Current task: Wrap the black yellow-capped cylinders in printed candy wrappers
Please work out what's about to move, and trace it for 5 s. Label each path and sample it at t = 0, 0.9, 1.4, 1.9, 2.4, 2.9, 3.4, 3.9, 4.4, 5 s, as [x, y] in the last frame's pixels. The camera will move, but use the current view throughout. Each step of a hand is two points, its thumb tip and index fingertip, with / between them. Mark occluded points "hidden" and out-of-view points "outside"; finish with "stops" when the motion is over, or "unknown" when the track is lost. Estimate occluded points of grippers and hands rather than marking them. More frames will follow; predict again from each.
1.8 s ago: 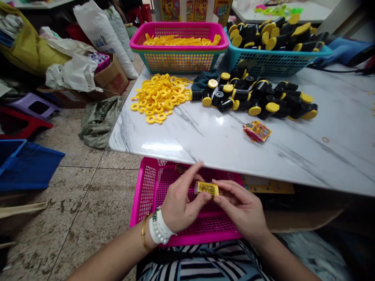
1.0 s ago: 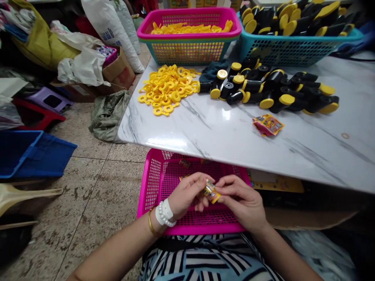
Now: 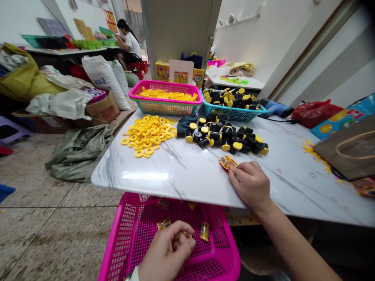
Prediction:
black yellow-capped cylinder: [205, 143] [205, 143] [205, 143] [205, 143] [205, 143] [204, 144] [194, 195] [191, 203] [183, 214] [180, 220]
yellow printed candy wrapper: [229, 163] [197, 203] [192, 207] [185, 202] [175, 202] [172, 203] [166, 204] [173, 206] [168, 213] [175, 220]
left hand: [197, 239]/[195, 240] [188, 209]/[192, 211] [184, 210]/[186, 209] [183, 209]/[182, 209] [172, 205]/[176, 204] [171, 202]/[174, 199] [167, 201]/[167, 202] [174, 202]/[173, 205] [176, 215]/[171, 194] [186, 221]/[187, 211]
right hand: [232, 168]/[231, 168] [202, 196]/[208, 216] [198, 204]/[206, 223] [187, 205]/[193, 221] [181, 200]/[187, 215] [208, 144]/[204, 139] [195, 202]/[189, 189] [190, 209]/[185, 198] [184, 225]/[180, 207] [194, 228]/[186, 217]

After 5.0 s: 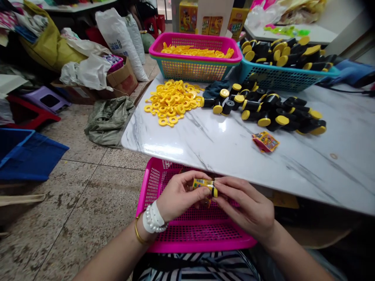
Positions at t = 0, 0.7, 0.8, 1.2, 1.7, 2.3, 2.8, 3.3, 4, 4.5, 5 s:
black yellow-capped cylinder: [207, 188] [210, 192] [211, 198] [213, 202] [214, 199] [210, 200] [220, 206] [220, 210] [219, 215] stops
yellow printed candy wrapper: [203, 187] [207, 192] [207, 198] [210, 199] [213, 196] [209, 198] [220, 206] [220, 210] [219, 215] stops
yellow printed candy wrapper: hidden hidden hidden hidden hidden hidden hidden [270, 135] [215, 160] [228, 174] [214, 181]
left hand: [214, 190]/[213, 181] [212, 194]/[212, 181] [209, 189]/[210, 196] [215, 188]/[208, 200] [213, 193]/[214, 202] [213, 194]/[210, 207] [221, 212]/[220, 215] [234, 186]/[226, 186] [222, 161]/[209, 161] [208, 179]/[207, 184] [211, 186]/[215, 179]
right hand: [221, 197]/[217, 186] [220, 199]/[216, 187] [220, 206]/[214, 186] [217, 208]/[216, 201] [220, 206]/[219, 201] [219, 208]/[216, 206] [259, 184]/[257, 172] [269, 146]/[265, 142] [221, 178]/[222, 163] [231, 167]/[230, 181] [219, 180]/[216, 188]

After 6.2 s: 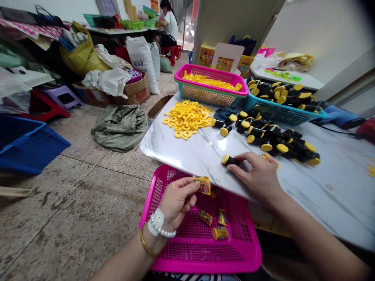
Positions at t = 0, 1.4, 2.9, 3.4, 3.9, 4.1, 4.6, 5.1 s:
black yellow-capped cylinder: [231, 162] [226, 199] [223, 210] [221, 214] [216, 210] [213, 193] hidden hidden
yellow printed candy wrapper: [202, 185] [216, 196] [221, 210] [219, 211] [215, 206] [213, 193] hidden hidden
yellow printed candy wrapper: hidden hidden hidden hidden hidden [271, 158] [239, 175] [226, 182]
left hand: [203, 183]/[201, 184] [221, 202]/[217, 190] [229, 217]/[228, 207] [226, 206]/[219, 214] [220, 205]/[211, 206] [218, 206]/[205, 202] [239, 185]/[230, 187] [226, 174]/[225, 176]
right hand: [232, 162]/[238, 159] [227, 210]/[236, 196] [228, 213]/[223, 206] [227, 220]/[227, 213] [239, 206]/[234, 198] [267, 169]/[272, 158] [247, 179]/[248, 173] [231, 187]/[233, 172]

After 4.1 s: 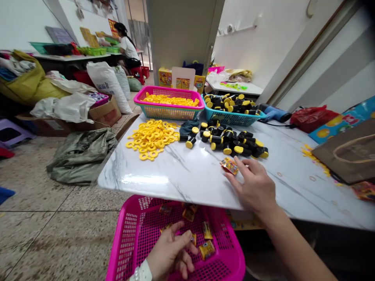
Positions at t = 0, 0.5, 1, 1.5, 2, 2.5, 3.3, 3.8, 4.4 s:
yellow printed candy wrapper: [230, 165] [204, 189] [192, 201] [190, 196] [190, 190] [187, 194] [180, 198] [179, 208] [178, 202]
yellow printed candy wrapper: hidden hidden hidden [198, 211] hidden hidden [192, 187] stops
yellow printed candy wrapper: hidden hidden hidden [201, 193] [207, 187] [212, 181] stops
left hand: [192, 227]/[185, 224] [200, 202]/[199, 203] [192, 191]/[192, 194] [186, 193]/[182, 198] [184, 186]/[189, 189] [177, 186]/[180, 188] [181, 204]/[179, 202] [174, 204]/[174, 207] [177, 199]/[173, 201]
right hand: [229, 176]/[230, 164] [212, 191]/[210, 186] [196, 205]/[197, 188] [198, 192]/[210, 207] [197, 183]/[198, 173] [191, 187]/[193, 191] [186, 198]/[191, 213] [183, 151]/[192, 146] [187, 153]/[196, 147]

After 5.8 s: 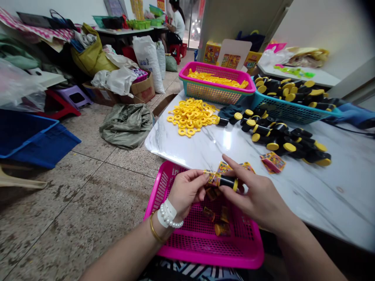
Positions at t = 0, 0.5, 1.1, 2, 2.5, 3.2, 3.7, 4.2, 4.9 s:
black yellow-capped cylinder: [227, 183] [230, 191] [233, 212] [229, 213] [218, 208] [219, 210] [219, 210] [222, 210] [218, 212]
yellow printed candy wrapper: [213, 179] [216, 188] [225, 207] [222, 213] [212, 207] [214, 210] [214, 209] [217, 211] [214, 210]
left hand: [211, 175]/[211, 180] [207, 183]/[206, 182] [239, 219]/[232, 203] [225, 222]/[227, 211] [223, 211]/[217, 205] [211, 206]/[208, 203] [214, 201]/[210, 205] [221, 219]/[224, 208] [221, 207]/[215, 212]
right hand: [225, 188]/[222, 157] [228, 198]/[231, 185] [237, 223]/[238, 209] [231, 215]/[225, 213] [223, 218]/[222, 206] [220, 219]/[222, 209] [220, 220]/[221, 209] [224, 220]/[226, 207] [222, 220]/[219, 211]

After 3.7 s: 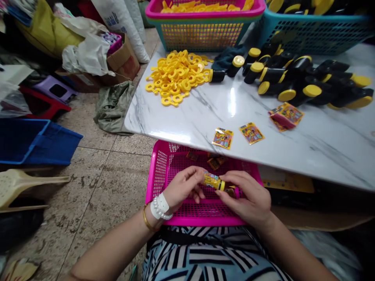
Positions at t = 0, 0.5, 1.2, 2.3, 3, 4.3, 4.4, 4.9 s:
yellow printed candy wrapper: [252, 133] [252, 133] [252, 133] [252, 133] [252, 133] [219, 186] [221, 183] [222, 176]
left hand: [210, 174]/[208, 177] [219, 191]/[222, 179] [218, 179]/[214, 183] [214, 177]/[214, 185] [218, 191]/[211, 170] [217, 180]/[217, 175] [215, 177]/[215, 171] [221, 184]/[221, 182]
right hand: [219, 190]/[219, 180] [222, 191]/[223, 178] [220, 191]/[217, 183] [222, 188]/[221, 187] [259, 150]/[265, 133] [225, 180]/[224, 179] [227, 179]/[226, 190] [227, 182]/[225, 192]

